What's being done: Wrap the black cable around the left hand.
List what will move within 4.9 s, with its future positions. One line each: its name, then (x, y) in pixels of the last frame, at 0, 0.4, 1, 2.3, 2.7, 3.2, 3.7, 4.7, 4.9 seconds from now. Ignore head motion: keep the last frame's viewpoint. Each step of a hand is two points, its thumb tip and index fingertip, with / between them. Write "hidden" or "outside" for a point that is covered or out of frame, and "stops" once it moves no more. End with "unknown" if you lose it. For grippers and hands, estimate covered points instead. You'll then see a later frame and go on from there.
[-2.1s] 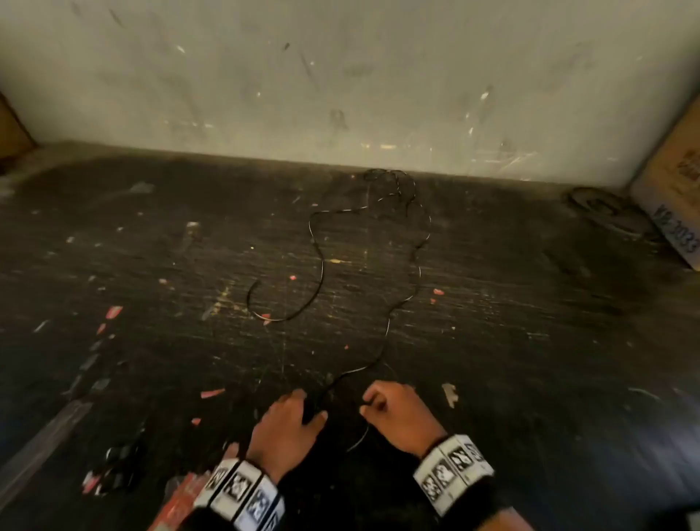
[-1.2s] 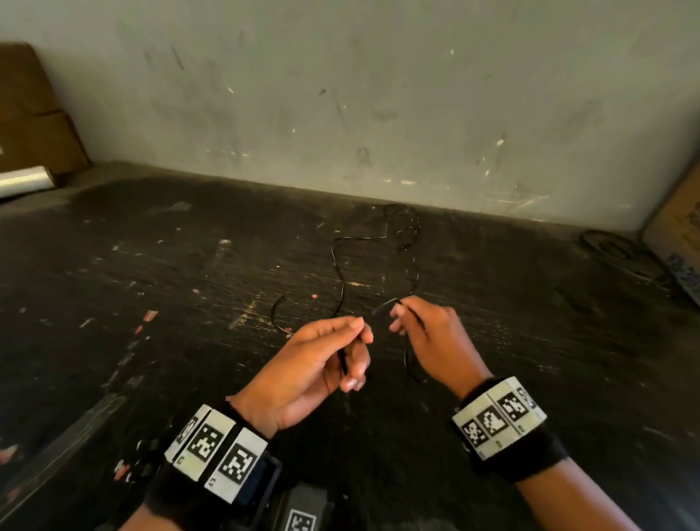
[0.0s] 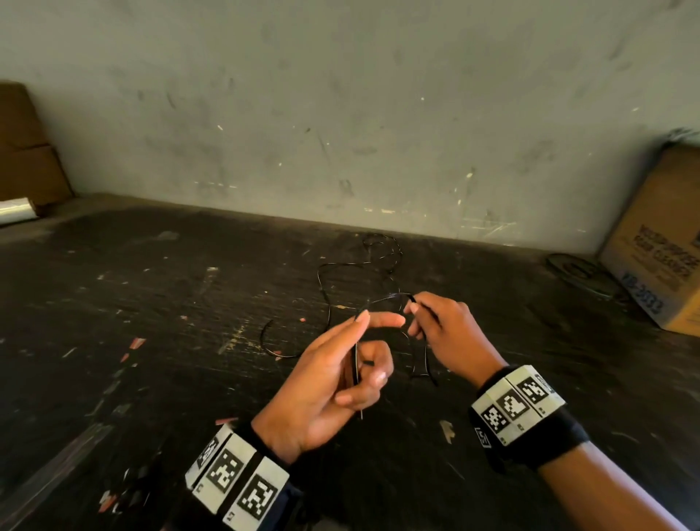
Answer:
black cable: (377, 298) (349, 322) (350, 314) (323, 327) (313, 335) (325, 357) (309, 316) (328, 350) (332, 361)
left hand: (368, 318)/(404, 321) (361, 306)/(386, 276) (358, 324)/(358, 276) (343, 276)/(332, 231) (321, 274)/(296, 226) (332, 318)/(371, 302) (290, 249)/(347, 232) (331, 299)/(378, 289) (327, 299)/(387, 296)
right hand: (413, 306)/(402, 312) (391, 352)/(381, 359) (363, 395)/(362, 404) (323, 405)/(324, 408) (315, 416)/(321, 423) (351, 311)/(360, 308) (351, 327)/(341, 340) (342, 341)/(353, 340) (364, 273)/(387, 259)

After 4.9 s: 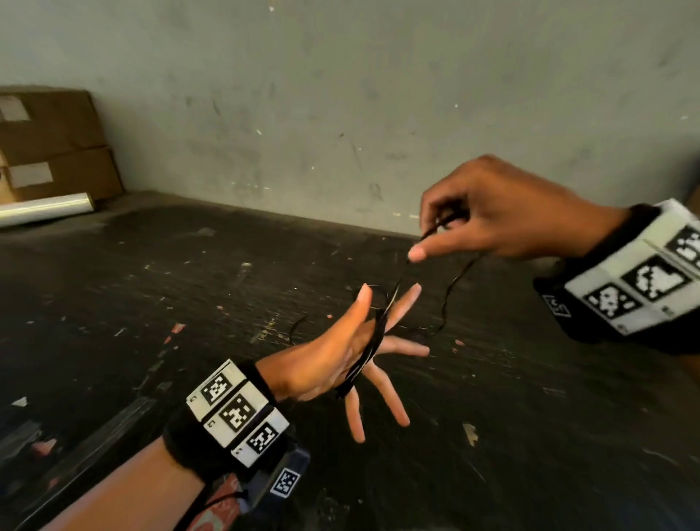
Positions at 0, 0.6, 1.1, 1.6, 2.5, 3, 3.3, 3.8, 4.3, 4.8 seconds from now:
black cable: (372, 342) (343, 280) (320, 297) (352, 328) (319, 278) (340, 324) (356, 329) (341, 285) (330, 283) (326, 280)
left hand: (372, 283)/(422, 288) (293, 195)/(371, 196) (305, 235)/(340, 218) (352, 272)/(408, 273) (320, 213)/(342, 194) (359, 263)/(387, 294) (372, 269)/(429, 291) (381, 257)/(403, 202) (342, 212)/(347, 191) (320, 208)/(338, 190)
right hand: (406, 262)/(426, 252) (340, 335)/(338, 352) (346, 359)/(348, 366) (388, 239)/(395, 235) (324, 367)/(319, 363) (373, 316)/(383, 329) (409, 240)/(417, 245) (375, 296)/(358, 313) (335, 359)/(336, 366) (342, 369)/(349, 380)

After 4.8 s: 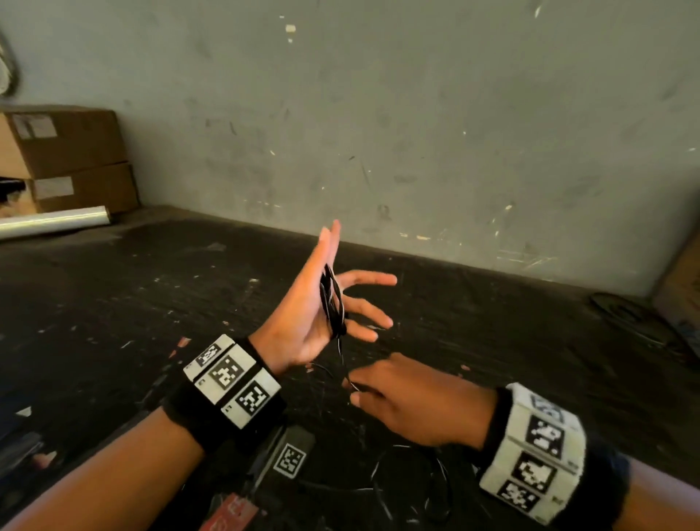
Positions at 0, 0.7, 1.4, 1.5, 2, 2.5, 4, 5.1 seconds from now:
black cable: (332, 303) (360, 346) (362, 339) (363, 328) (311, 269) (321, 284) (312, 264) (339, 259)
left hand: (330, 234)/(347, 215) (376, 301)/(416, 334) (408, 359)/(456, 317) (411, 335)/(456, 291) (350, 246)/(326, 184) (373, 284)/(360, 225) (359, 260)/(332, 196) (392, 248)/(379, 182)
right hand: (345, 393)/(352, 405) (379, 361)/(384, 366) (410, 255)/(415, 290) (395, 285)/(405, 306) (324, 364)/(333, 371) (348, 339)/(348, 347) (344, 349)/(339, 355) (363, 309)/(358, 321)

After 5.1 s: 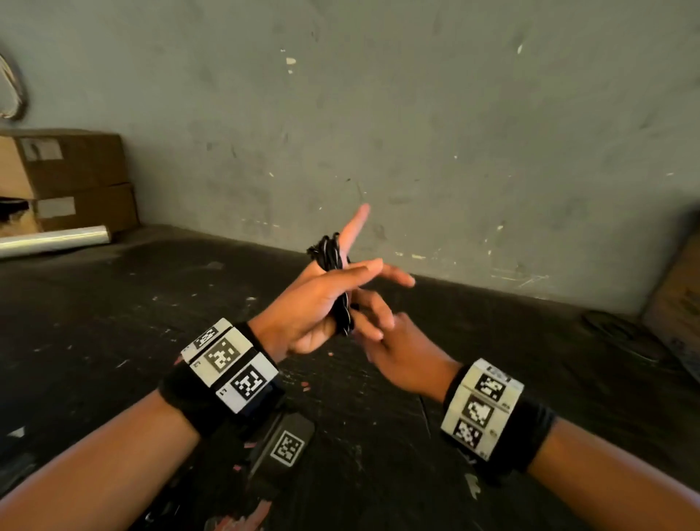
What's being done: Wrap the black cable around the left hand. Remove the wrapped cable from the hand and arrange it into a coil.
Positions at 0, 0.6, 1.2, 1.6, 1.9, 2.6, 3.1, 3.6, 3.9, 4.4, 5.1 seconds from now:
black cable: (336, 279) (326, 303) (347, 314) (326, 295) (332, 318) (326, 370) (216, 408) (108, 474) (71, 479) (112, 472) (203, 421)
short black strap: hidden hidden hidden hidden hidden hidden hidden hidden (176, 485) (154, 423) (238, 384)
left hand: (385, 269)/(373, 208) (374, 307)/(359, 252) (397, 326)/(436, 287) (356, 267)/(352, 239) (368, 295)/(377, 277) (332, 305)/(323, 391) (235, 351)/(224, 397) (131, 423)/(126, 446) (98, 424)/(81, 467) (147, 425)/(129, 442) (220, 382)/(216, 400)
right hand: (358, 327)/(354, 338) (366, 339)/(368, 348) (386, 275)/(393, 294) (334, 379)/(336, 382) (343, 366)/(340, 359) (312, 379)/(301, 357) (214, 365)/(233, 389) (123, 423)/(133, 449) (167, 491)/(173, 476) (159, 429)/(155, 428) (240, 387)/(238, 369)

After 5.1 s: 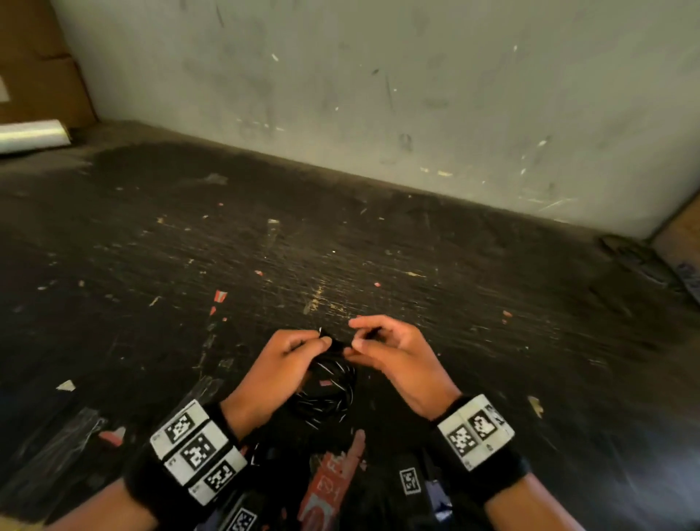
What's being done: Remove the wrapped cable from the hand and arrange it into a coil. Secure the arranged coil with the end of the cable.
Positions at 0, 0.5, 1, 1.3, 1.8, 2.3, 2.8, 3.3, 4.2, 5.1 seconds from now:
black cable: (325, 385) (406, 358) (436, 351) (432, 349) (438, 350) (465, 375) (471, 397) (385, 371) (160, 408) (173, 433)
short black strap: (352, 343) (496, 302) (445, 321) (429, 308) (441, 299) (473, 327) (473, 349) hidden hidden hidden
left hand: (330, 340)/(334, 362) (401, 296)/(419, 309) (424, 290)/(438, 320) (427, 293)/(417, 300) (435, 288)/(445, 314) (474, 314)/(458, 347) (476, 322)/(473, 366) (389, 355)/(375, 344) (142, 385)/(121, 397) (169, 374)/(173, 394)
right hand: (354, 345)/(347, 325) (472, 315)/(477, 301) (447, 357)/(439, 354) (440, 341)/(439, 340) (456, 346)/(447, 339) (472, 338)/(469, 332) (479, 345)/(486, 326) (415, 339)/(410, 345) (212, 399)/(203, 407) (196, 413)/(198, 417)

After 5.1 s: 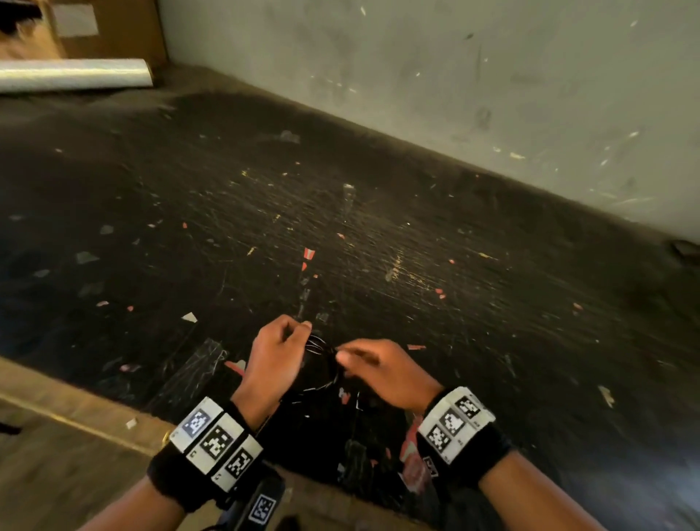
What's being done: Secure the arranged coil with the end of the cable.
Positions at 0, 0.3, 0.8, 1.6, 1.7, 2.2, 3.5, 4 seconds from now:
black cable: (313, 370) (292, 392) (363, 403) (552, 376) (563, 380) (584, 364) (624, 384) (627, 391)
short black strap: hidden (372, 398) (393, 362) (583, 333) (597, 336) (609, 350) (636, 344) (640, 348)
left hand: (307, 319)/(311, 336) (300, 342)/(301, 358) (386, 353)/(370, 375) (546, 321)/(561, 342) (559, 319)/(573, 340) (586, 296)/(578, 320) (637, 334)/(635, 355) (616, 345)/(625, 358)
right hand: (337, 356)/(332, 360) (375, 401)/(371, 389) (385, 364)/(380, 367) (582, 344)/(583, 331) (589, 349)/(588, 338) (604, 365)/(607, 354) (640, 366)/(622, 360) (648, 371)/(639, 354)

